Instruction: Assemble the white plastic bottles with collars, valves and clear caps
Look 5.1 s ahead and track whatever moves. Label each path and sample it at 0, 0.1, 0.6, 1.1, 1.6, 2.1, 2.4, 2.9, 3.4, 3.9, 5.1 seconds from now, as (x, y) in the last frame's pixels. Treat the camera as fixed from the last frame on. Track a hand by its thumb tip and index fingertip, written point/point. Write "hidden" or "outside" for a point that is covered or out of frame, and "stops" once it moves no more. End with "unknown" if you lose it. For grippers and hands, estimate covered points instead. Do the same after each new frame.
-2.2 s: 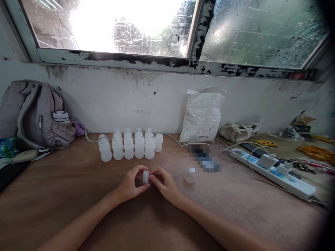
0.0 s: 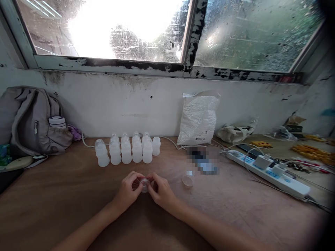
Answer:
white plastic bottle: (157, 146) (157, 146) (157, 146) (157, 146) (157, 146) (157, 146) (157, 146) (157, 146) (156, 146) (162, 145) (138, 191)
bottle collar with clear valve: (144, 185) (145, 185) (145, 186) (146, 186) (145, 189) (142, 189) (143, 189) (142, 180) (139, 180) (139, 182) (138, 177)
left hand: (142, 182)/(146, 181) (142, 184)/(146, 183) (141, 187)/(145, 185) (142, 189)/(145, 186) (139, 190)/(144, 189) (138, 187)/(141, 188) (137, 185)/(142, 186) (142, 183)/(142, 171) (143, 183)/(142, 174) (143, 184)/(143, 175) (142, 183)/(141, 171)
right hand: (149, 184)/(146, 181) (150, 186)/(147, 183) (151, 190)/(147, 184) (151, 190)/(147, 184) (150, 194)/(146, 187) (148, 197)/(142, 189) (148, 197)/(143, 189) (152, 185)/(145, 183) (156, 156)/(162, 146) (156, 152)/(162, 147) (140, 204)/(139, 184)

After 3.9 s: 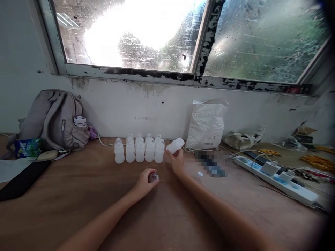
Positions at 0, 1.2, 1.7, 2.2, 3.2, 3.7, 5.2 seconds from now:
white plastic bottle: (175, 146) (158, 183) (158, 184) (158, 184) (158, 185) (159, 185) (171, 197)
bottle collar with clear valve: (154, 178) (157, 171) (157, 171) (157, 171) (158, 172) (159, 173) (166, 196)
left hand: (158, 180)/(157, 172) (161, 177)/(159, 167) (161, 179)/(155, 163) (152, 173)/(153, 165) (152, 172)/(151, 164) (152, 174)/(152, 166) (178, 204)/(180, 197)
right hand: (168, 152)/(173, 149) (157, 196)/(155, 179) (157, 196)/(154, 182) (157, 197)/(154, 180) (157, 198)/(153, 180) (157, 198)/(153, 180) (161, 209)/(169, 203)

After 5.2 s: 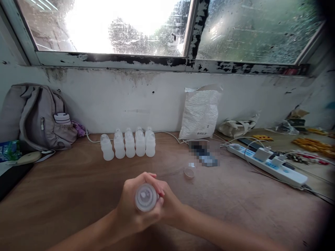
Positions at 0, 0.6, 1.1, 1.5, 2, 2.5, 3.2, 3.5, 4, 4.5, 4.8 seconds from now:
white plastic bottle: (147, 201) (151, 231) (152, 187) (150, 182) (145, 175) (143, 176) (143, 177) (148, 182) (152, 185) stops
bottle collar with clear valve: (146, 197) (151, 227) (150, 165) (146, 161) (143, 159) (143, 164) (143, 165) (149, 169) (153, 173) stops
clear plastic cap: (189, 172) (189, 172) (189, 172) (189, 172) (189, 172) (186, 165) (182, 156) (160, 149) (155, 167) stops
left hand: (159, 204)/(160, 198) (168, 246)/(168, 236) (152, 168)/(151, 157) (151, 167)/(147, 156) (146, 173)/(144, 153) (143, 179)/(147, 161) (146, 180)/(148, 162) (153, 186)/(153, 165) (157, 192)/(154, 166) stops
right hand: (143, 210)/(152, 202) outside/(155, 223) (141, 196)/(141, 187) (145, 182)/(143, 170) (149, 185)/(144, 167) (162, 169)/(158, 160) (182, 158)/(177, 156) (169, 148)/(166, 140) (157, 166)/(154, 160) (155, 168)/(153, 162) (154, 168)/(152, 163)

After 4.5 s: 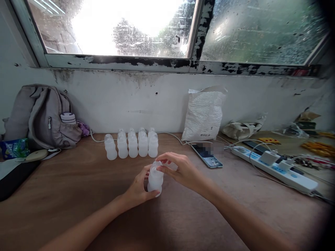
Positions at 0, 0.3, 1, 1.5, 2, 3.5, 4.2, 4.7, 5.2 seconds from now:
white plastic bottle: (154, 185) (155, 185) (153, 179) (145, 177) (147, 182) (153, 184) (154, 170) (169, 148) (161, 142)
bottle collar with clear valve: (156, 173) (156, 173) (167, 172) (162, 177) (164, 183) (170, 180) (161, 156) (172, 140) (162, 135)
clear plastic cap: (158, 167) (157, 167) (174, 169) (168, 176) (171, 182) (176, 179) (163, 151) (173, 136) (162, 131)
left hand: (160, 192)/(157, 167) (160, 192)/(157, 167) (156, 187)/(153, 171) (146, 172)/(142, 170) (145, 171)/(143, 176) (150, 178)/(152, 181) (155, 181)/(152, 165) (152, 181)/(150, 171) (152, 182)/(150, 171)
right hand: (159, 168)/(156, 163) (158, 168)/(155, 163) (166, 158)/(169, 164) (163, 159)/(159, 169) (163, 164)/(161, 176) (164, 164)/(168, 171) (156, 172)/(154, 164) (166, 150)/(169, 144) (160, 150)/(161, 143)

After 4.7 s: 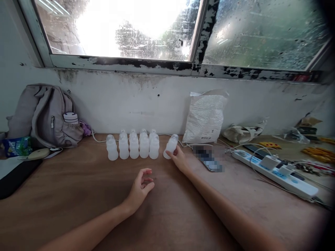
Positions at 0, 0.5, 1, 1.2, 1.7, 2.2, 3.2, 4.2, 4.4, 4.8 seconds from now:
white plastic bottle: (170, 150) (162, 144) stops
bottle collar with clear valve: (173, 142) (163, 136) stops
clear plastic cap: (175, 138) (164, 133) stops
white plastic bottle: (112, 151) (112, 151) (112, 151) (112, 151) (112, 151) (112, 151) (112, 151) (167, 189) (168, 197) (166, 198)
bottle collar with clear valve: (110, 141) (110, 141) (110, 141) (110, 141) (110, 141) (110, 141) (110, 142) (182, 178) (181, 186) (182, 186)
clear plastic cap: (110, 137) (110, 137) (110, 137) (110, 137) (110, 137) (110, 137) (109, 138) (187, 173) (184, 181) (185, 181)
left hand: (153, 183)/(151, 172) (153, 183)/(151, 172) (151, 183)/(154, 175) (143, 177)/(148, 170) (142, 177)/(146, 165) (142, 178)/(146, 175) (115, 155)/(105, 148) (171, 195)/(165, 188) (169, 197)/(167, 199) (160, 192)/(172, 202)
right hand: (167, 151)/(170, 146) (161, 152)/(162, 145) (169, 150)/(172, 141) (180, 151)/(184, 144) (182, 150)/(182, 144) (170, 161)/(170, 158) (170, 169)/(169, 167) (189, 156)/(174, 159) (179, 161)/(174, 166) (182, 160)/(176, 164)

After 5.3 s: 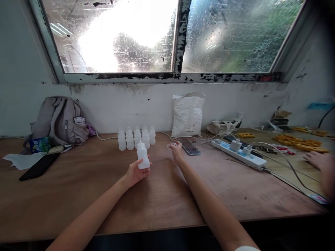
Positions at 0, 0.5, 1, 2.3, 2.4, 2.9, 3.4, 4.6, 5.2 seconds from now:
white plastic bottle: (143, 158) (147, 162) (150, 166) (142, 164) (141, 162) (139, 162) (138, 162) (137, 160) (108, 147)
bottle collar with clear valve: (141, 146) (154, 153) (156, 157) (151, 159) (151, 158) (149, 160) (147, 159) (147, 154) (147, 158)
clear plastic cap: (171, 147) (163, 152) stops
left hand: (143, 159)/(150, 157) (149, 167)/(148, 161) (153, 174)/(147, 167) (143, 170)/(143, 162) (139, 168)/(140, 157) (139, 167)/(138, 156) (140, 169)/(139, 160) (133, 153)/(136, 160) (113, 150)/(108, 148)
right hand: (170, 144)/(173, 140) (162, 143)/(160, 145) (154, 146)/(151, 148) (150, 151)/(153, 155) (149, 151)/(152, 157) (148, 157)/(148, 157) (149, 155)/(148, 155) (150, 158)/(148, 149) (147, 162)/(147, 155)

